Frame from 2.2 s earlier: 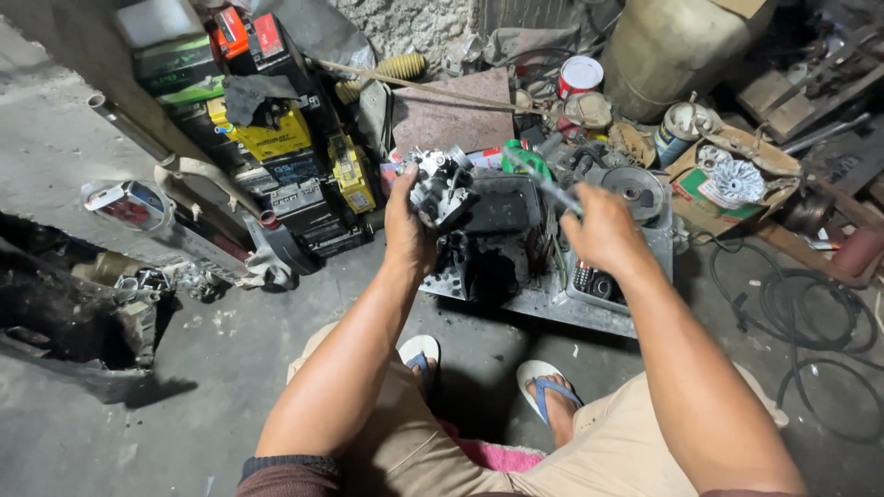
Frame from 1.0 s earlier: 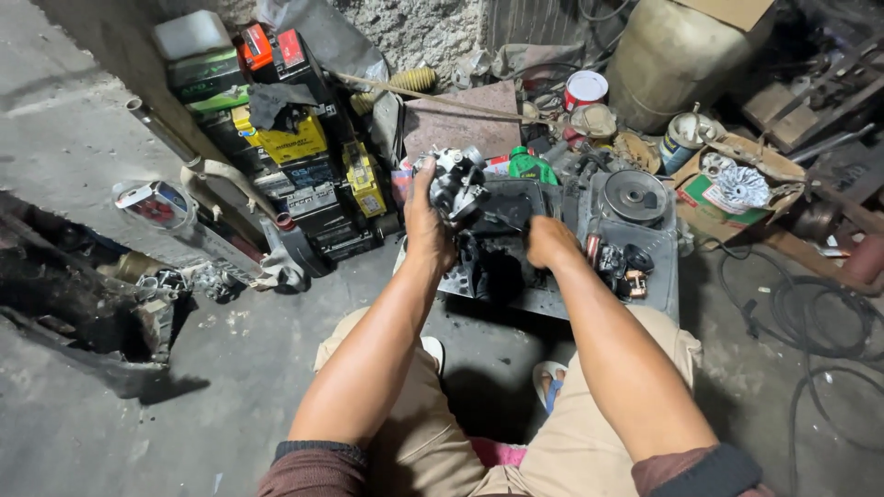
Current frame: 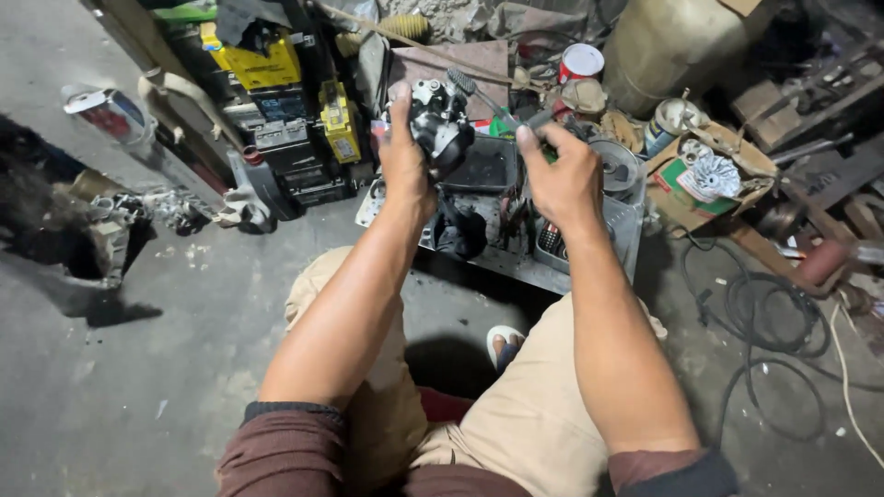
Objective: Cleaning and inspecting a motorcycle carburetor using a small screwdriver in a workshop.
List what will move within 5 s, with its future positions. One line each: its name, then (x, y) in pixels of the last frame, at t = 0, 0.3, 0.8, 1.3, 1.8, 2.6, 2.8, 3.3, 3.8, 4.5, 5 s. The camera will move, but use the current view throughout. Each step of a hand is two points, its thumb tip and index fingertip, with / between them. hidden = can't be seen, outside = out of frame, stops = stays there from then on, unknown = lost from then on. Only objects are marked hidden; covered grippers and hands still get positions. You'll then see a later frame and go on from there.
grey metal carburetor body: (439, 124) (422, 139) (425, 132) (437, 140) (447, 155) (464, 172) (466, 175) (467, 170) (479, 175) (477, 166) (473, 167)
toothbrush with clear and green handle: (518, 126) (497, 146) (497, 134) (522, 148) (509, 166) (529, 169) (546, 149) (564, 145) (538, 199) (603, 129) (575, 145)
left hand: (404, 96)/(418, 111) (390, 106)/(406, 116) (433, 139)/(391, 119) (453, 159)/(398, 111) (473, 180)/(418, 122) (474, 184)/(444, 137) (472, 183)/(448, 134) (478, 192)/(447, 137) (499, 213)/(461, 145) (495, 203)/(469, 147) (491, 208)/(465, 143)
right hand: (521, 129)/(526, 144) (509, 152)/(517, 152) (506, 146)/(511, 147) (536, 159)/(544, 159) (528, 174)/(532, 176) (548, 170)/(558, 176) (555, 156)/(569, 160) (573, 154)/(579, 162) (541, 207)/(547, 188) (621, 123)/(622, 136) (601, 133)/(612, 135)

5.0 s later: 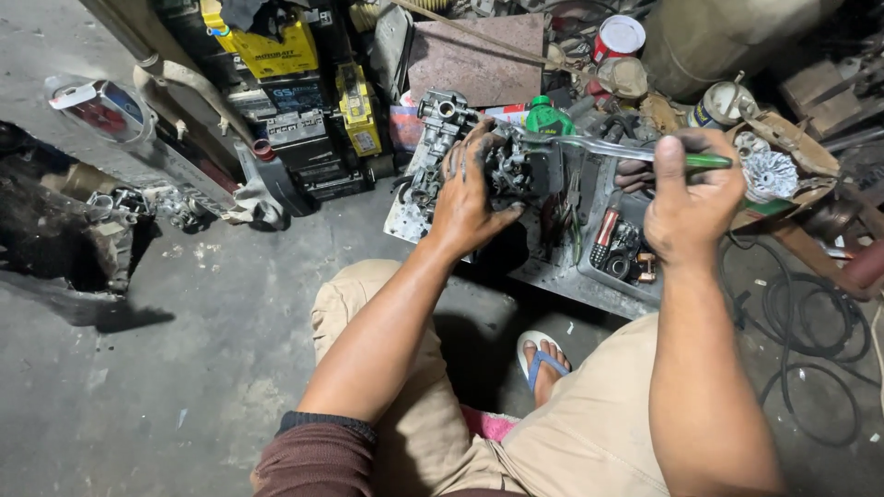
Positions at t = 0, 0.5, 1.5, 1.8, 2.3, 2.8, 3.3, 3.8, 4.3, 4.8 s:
toothbrush with clear and green handle: (628, 152) (633, 146) (644, 162) (634, 164) (650, 157) (656, 157) (644, 160) (637, 161) (610, 158) (624, 162)
left hand: (520, 211)/(499, 140) (524, 216)/(508, 147) (525, 217)/(511, 147) (531, 219)/(519, 151) (544, 208)/(518, 149) (536, 207)/(513, 149) (529, 214)/(510, 146) (522, 209)/(496, 142) (528, 208)/(489, 139) (533, 209)/(484, 137)
right hand: (663, 141)/(672, 143) (664, 140)/(666, 143) (692, 142)/(684, 146) (665, 146)/(658, 155) (704, 138)/(699, 140) (716, 136)/(703, 146) (694, 142)/(685, 146) (697, 143)/(688, 148) (664, 140)/(645, 148) (673, 145)/(665, 147)

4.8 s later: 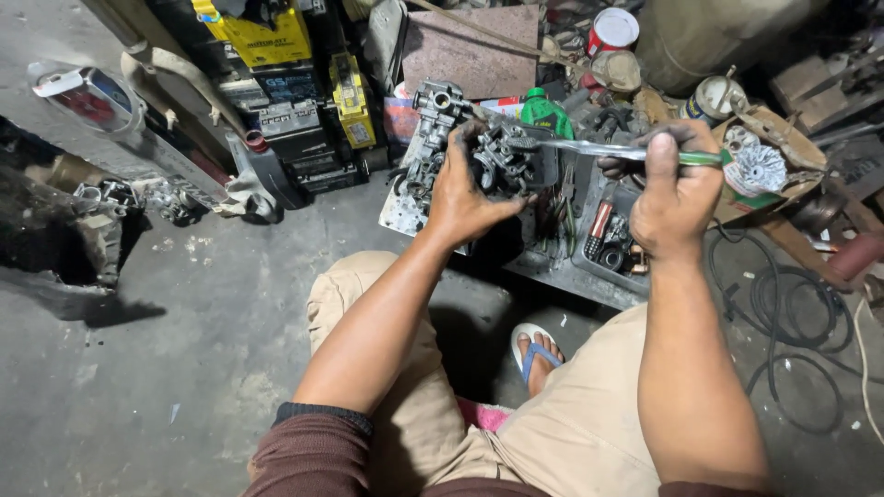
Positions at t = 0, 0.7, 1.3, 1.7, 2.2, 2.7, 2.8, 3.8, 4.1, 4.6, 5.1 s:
toothbrush with clear and green handle: (619, 152) (584, 152) (594, 149) (584, 148) (586, 151) (587, 149) (594, 148) (602, 152) (610, 145) (605, 147) (602, 153)
left hand: (528, 199)/(480, 127) (522, 189)/(467, 129) (527, 195)/(473, 133) (532, 206)/(483, 138) (533, 206)/(485, 137) (531, 208)/(485, 139) (526, 207)/(481, 142) (526, 201)/(478, 136) (525, 197)/(476, 131) (520, 196)/(472, 134) (522, 180)/(461, 122)
right hand: (667, 135)/(659, 137) (624, 143)/(615, 145) (637, 139)/(628, 139) (625, 140)/(619, 142) (628, 139)/(622, 142) (626, 141)/(619, 145) (632, 139)/(626, 139) (646, 138)/(633, 140) stops

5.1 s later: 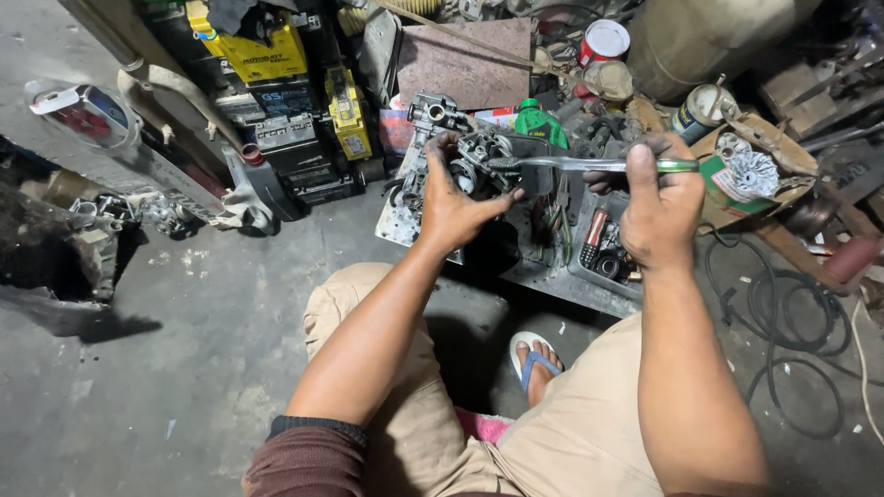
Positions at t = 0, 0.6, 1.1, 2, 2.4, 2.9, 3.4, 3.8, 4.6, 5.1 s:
grey metal carburetor body: (482, 164) (481, 165) (488, 167) (490, 167) (494, 172) (501, 175) (497, 174) (501, 179) stops
toothbrush with clear and green handle: (594, 164) (600, 158) (599, 151) (620, 160) (591, 153) (593, 154) (605, 157) (590, 154) (583, 153) (592, 154)
left hand: (516, 192)/(455, 136) (513, 190)/(451, 135) (517, 195)/(459, 137) (517, 198)/(460, 137) (522, 206)/(466, 139) (527, 210)/(473, 140) (522, 207)/(469, 141) (528, 214)/(475, 144) (529, 222)/(473, 133) (532, 220)/(476, 129)
right hand: (643, 148)/(630, 153) (645, 142)/(630, 146) (639, 142)/(628, 145) (674, 143)/(660, 147) (625, 145)/(619, 146) (626, 144)/(619, 149) (641, 145)/(629, 147) (628, 144)/(620, 146) (635, 139)/(623, 147) (641, 143)/(627, 148)

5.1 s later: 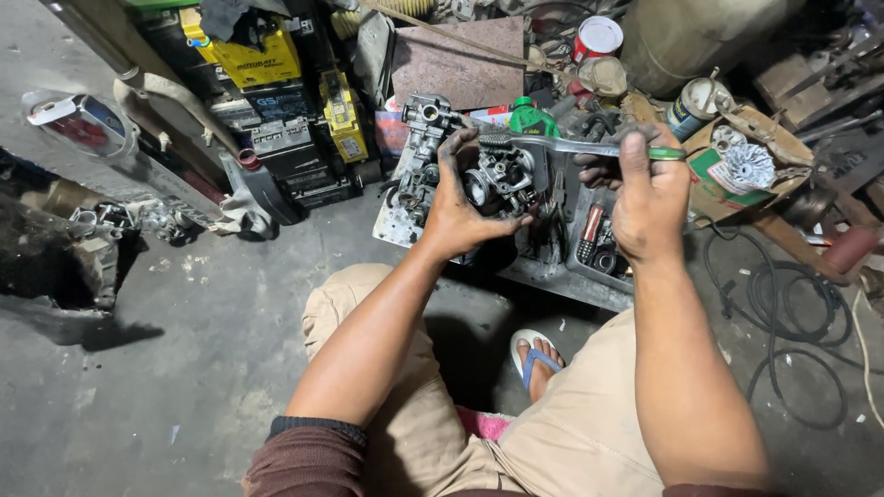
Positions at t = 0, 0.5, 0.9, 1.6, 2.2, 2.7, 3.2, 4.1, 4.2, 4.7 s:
toothbrush with clear and green handle: (583, 148) (585, 154) (584, 161) (581, 162) (577, 166) (585, 167) (593, 168) (592, 164) stops
right hand: (631, 135)/(618, 140) (646, 137)/(635, 143) (622, 146)/(615, 148) (635, 146)/(628, 153) (635, 148)/(625, 155) (641, 146)/(631, 152) (636, 144)/(623, 153) stops

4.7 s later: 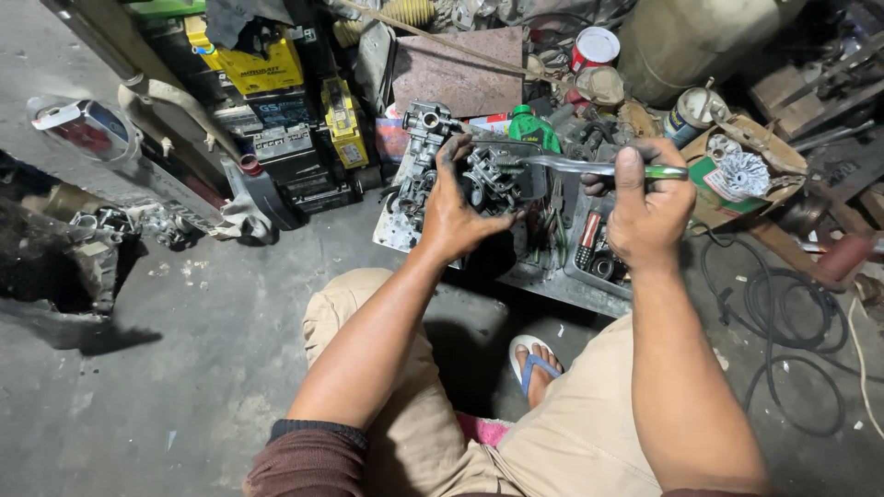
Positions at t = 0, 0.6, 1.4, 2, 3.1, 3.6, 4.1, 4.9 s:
grey metal carburetor body: (490, 181) (483, 176) (480, 173) stops
left hand: (520, 214)/(463, 135) (515, 203)/(449, 130) (512, 198)/(445, 129) (512, 198)/(443, 128) stops
right hand: (627, 150)/(614, 158) (637, 153)/(623, 159) (634, 149)/(622, 159) (615, 154)/(608, 163) (610, 156)/(608, 159) (610, 155)/(604, 159) (614, 155)/(607, 160) (619, 153)/(615, 158)

